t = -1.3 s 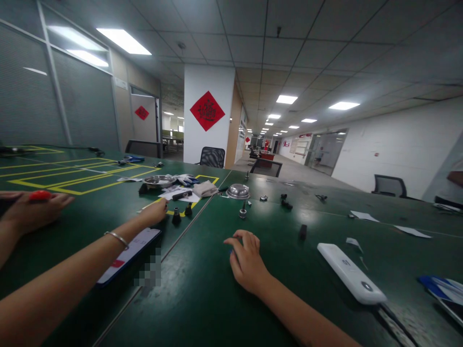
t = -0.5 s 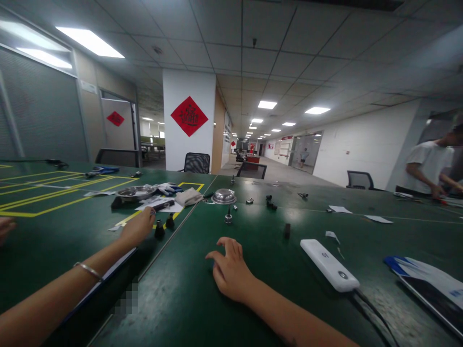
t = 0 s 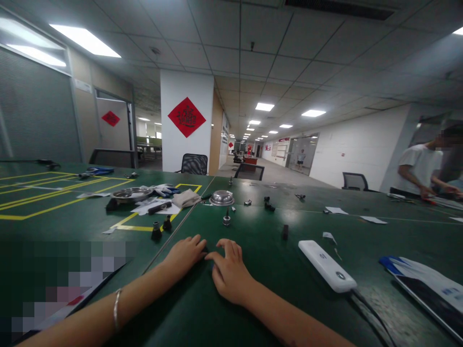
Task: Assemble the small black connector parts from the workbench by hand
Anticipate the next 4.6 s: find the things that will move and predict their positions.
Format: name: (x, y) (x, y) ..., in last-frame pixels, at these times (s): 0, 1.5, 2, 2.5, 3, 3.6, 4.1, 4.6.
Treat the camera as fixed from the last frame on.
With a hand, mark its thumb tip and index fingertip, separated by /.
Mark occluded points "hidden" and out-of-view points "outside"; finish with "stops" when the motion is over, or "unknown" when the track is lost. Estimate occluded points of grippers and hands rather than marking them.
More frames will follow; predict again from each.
small black connector: (205, 251) (219, 251) (218, 250) (219, 249) hidden hidden hidden (207, 265)
left hand: (201, 252)/(205, 248) (213, 274)/(220, 255) (212, 270)/(219, 253) (216, 269)/(218, 244) (212, 270)/(217, 244) (216, 256)/(221, 258) (214, 254)/(221, 259) (213, 271)/(215, 254)
right hand: (216, 268)/(208, 259) (224, 251)/(221, 235) (224, 251)/(220, 240) (224, 250)/(218, 238) (230, 260)/(225, 242) (227, 265)/(226, 245) (229, 267)/(225, 245) (226, 255)/(226, 241)

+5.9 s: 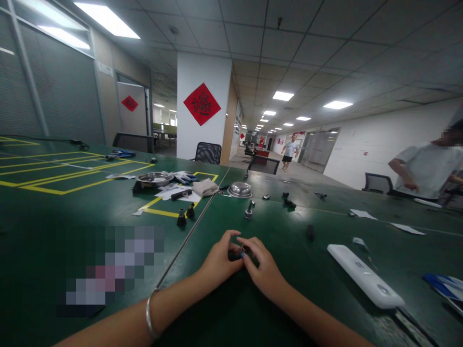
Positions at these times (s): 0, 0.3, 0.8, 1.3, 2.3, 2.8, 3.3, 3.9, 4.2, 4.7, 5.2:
left hand: (243, 261)/(242, 237) (244, 265)/(245, 240) (244, 264)/(248, 249) (244, 264)/(248, 251) (243, 264)/(247, 248) (244, 263)/(248, 247) (242, 263)/(247, 243) (243, 262)/(246, 237) (244, 257)/(237, 226) (247, 252)/(234, 223) unknown

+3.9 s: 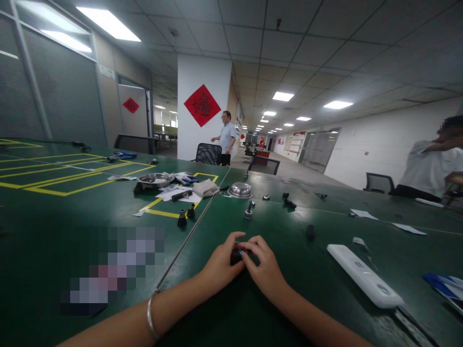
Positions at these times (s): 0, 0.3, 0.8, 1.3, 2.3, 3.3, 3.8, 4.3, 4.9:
small black connector: (237, 254) (238, 251) (241, 247) (243, 247) hidden hidden (169, 212) stops
small black connector: (182, 220) (182, 220) (182, 220) (182, 220) (182, 220) (182, 222) (212, 222) (244, 250) (245, 255)
left hand: (242, 262)/(246, 236) (243, 257)/(237, 226) (246, 251)/(234, 223) unknown
right hand: (245, 254)/(236, 247) (246, 254)/(236, 243) (246, 249)/(237, 237) (245, 251)/(239, 234) (254, 246)/(252, 227) (250, 253)/(244, 236) (250, 250)/(243, 237) (249, 256)/(241, 240) (253, 249)/(249, 237)

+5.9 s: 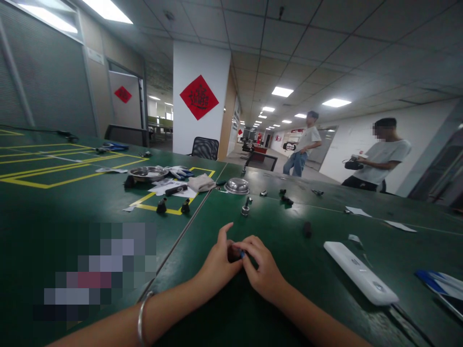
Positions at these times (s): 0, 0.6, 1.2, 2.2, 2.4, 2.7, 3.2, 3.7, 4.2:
left hand: (243, 260)/(234, 225) (244, 259)/(232, 224) (241, 261)/(235, 226) (241, 261)/(239, 231) (242, 261)/(240, 232) (242, 261)/(240, 231) (241, 261)/(239, 232) (240, 262)/(238, 230) (238, 266)/(247, 227)
right hand: (245, 257)/(231, 247) (246, 254)/(235, 239) (244, 253)/(235, 244) (245, 254)/(233, 244) (245, 255)/(233, 243) (244, 252)/(234, 242) (244, 253)/(234, 241) (242, 254)/(232, 246) (244, 255)/(237, 241)

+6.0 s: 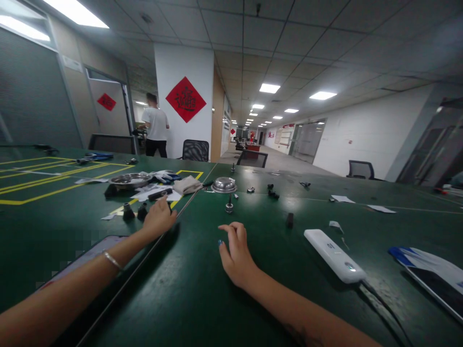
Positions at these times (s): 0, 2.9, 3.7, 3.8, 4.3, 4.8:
small black connector: (170, 206) (215, 247) (210, 256) (208, 254) (208, 250) (207, 254)
left hand: (174, 209)/(167, 198) (217, 251)/(222, 248) (217, 263)/(219, 235) (211, 264)/(214, 233) (209, 260)/(218, 232) (218, 262)/(224, 246)

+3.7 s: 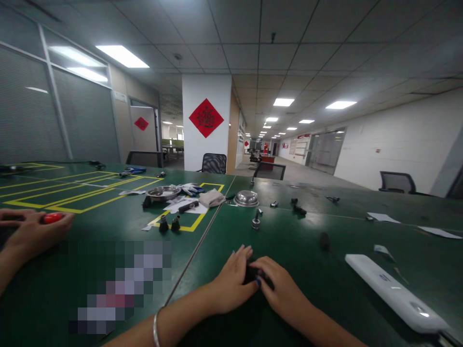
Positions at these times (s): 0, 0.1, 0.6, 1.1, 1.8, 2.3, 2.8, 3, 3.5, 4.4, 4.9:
left hand: (255, 283)/(253, 252) (249, 283)/(248, 248) (247, 278)/(253, 248) (257, 282)/(262, 264) (257, 282)/(258, 255) (256, 282)/(259, 256) (258, 280)/(258, 252) (257, 281)/(257, 250) (257, 282)/(259, 254) stops
right hand: (263, 282)/(247, 272) (263, 279)/(250, 272) (265, 270)/(255, 265) (262, 275)/(252, 267) (260, 274)/(253, 266) (261, 275)/(254, 252) (263, 274)/(254, 248) (261, 275)/(247, 263) stops

